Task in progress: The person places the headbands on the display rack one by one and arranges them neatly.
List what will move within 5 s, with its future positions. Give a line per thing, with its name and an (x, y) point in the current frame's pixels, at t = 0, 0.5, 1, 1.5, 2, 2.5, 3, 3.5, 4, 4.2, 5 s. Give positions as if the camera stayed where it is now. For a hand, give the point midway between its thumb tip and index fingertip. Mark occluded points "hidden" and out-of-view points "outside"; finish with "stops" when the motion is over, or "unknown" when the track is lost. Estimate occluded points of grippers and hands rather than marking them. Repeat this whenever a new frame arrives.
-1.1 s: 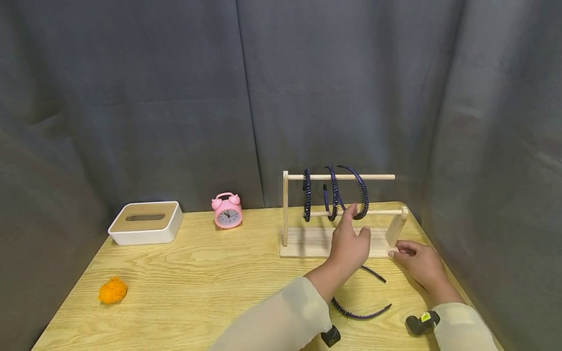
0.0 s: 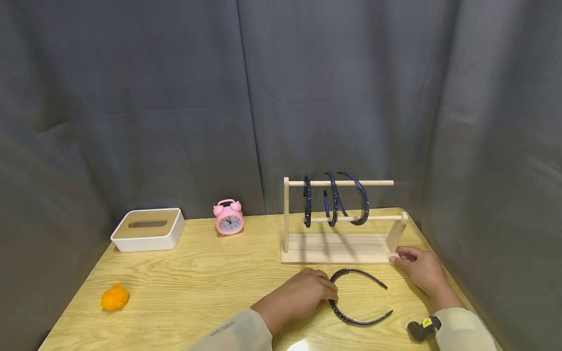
dark blue toothed headband: (353, 297) (348, 299) (359, 311) (367, 298) (355, 290) (357, 282) (371, 292) (385, 256) (386, 210) (383, 202) (380, 193)
left hand: (331, 295) (327, 297) (346, 313) (362, 292) (350, 283) (350, 284) (358, 286) (374, 268) (386, 222) (383, 209) (379, 185)

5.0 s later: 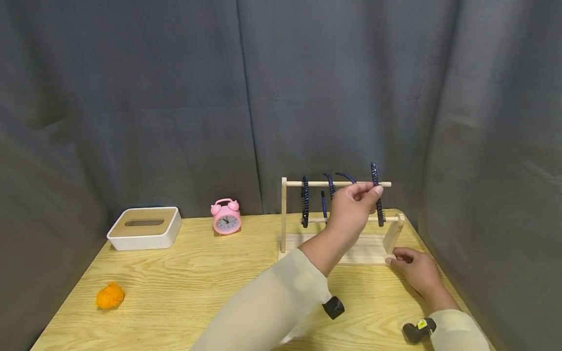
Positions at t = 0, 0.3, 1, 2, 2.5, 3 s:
dark blue toothed headband: (378, 194) (378, 200) (374, 207) (375, 201) (371, 196) (371, 196)
left hand: (377, 186) (375, 188) (374, 205) (372, 211) (373, 228) (325, 262)

